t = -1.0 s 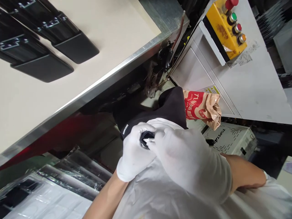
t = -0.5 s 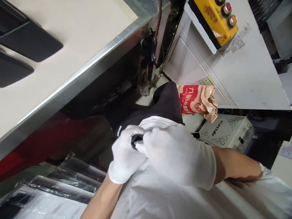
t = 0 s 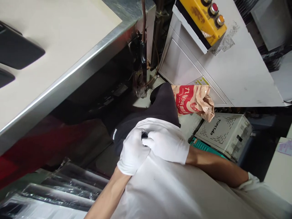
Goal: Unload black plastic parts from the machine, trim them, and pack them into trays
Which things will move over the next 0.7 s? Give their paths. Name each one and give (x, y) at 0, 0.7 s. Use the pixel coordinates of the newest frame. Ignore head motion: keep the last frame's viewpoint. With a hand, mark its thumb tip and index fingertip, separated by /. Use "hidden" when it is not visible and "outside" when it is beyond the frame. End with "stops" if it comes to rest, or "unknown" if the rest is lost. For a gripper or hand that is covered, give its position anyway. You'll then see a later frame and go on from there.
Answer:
black plastic part: (144, 135) (150, 125)
left hand: (146, 140)/(144, 137) (146, 126)/(145, 126)

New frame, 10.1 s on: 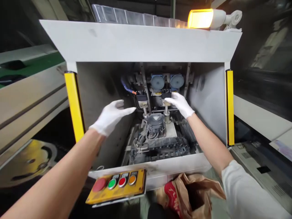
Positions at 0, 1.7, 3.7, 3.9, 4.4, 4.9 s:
black plastic part: hidden hidden outside (132, 94) (141, 93) (142, 96)
black plastic part: hidden hidden outside (175, 95) (166, 92) (164, 95)

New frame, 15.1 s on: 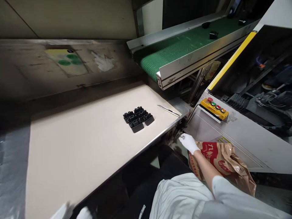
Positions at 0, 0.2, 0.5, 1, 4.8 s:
trimming knife with pale handle: (169, 111) (169, 111) (167, 108) (167, 147) (170, 109)
right hand: (180, 136)/(181, 137) (177, 126)/(176, 125) (168, 112)/(170, 112) (172, 146)/(175, 153) unknown

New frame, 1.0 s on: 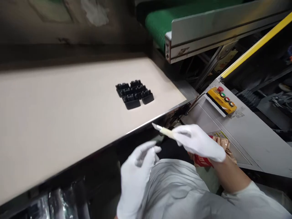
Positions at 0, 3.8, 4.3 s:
trimming knife with pale handle: (166, 132) (174, 91) (174, 91)

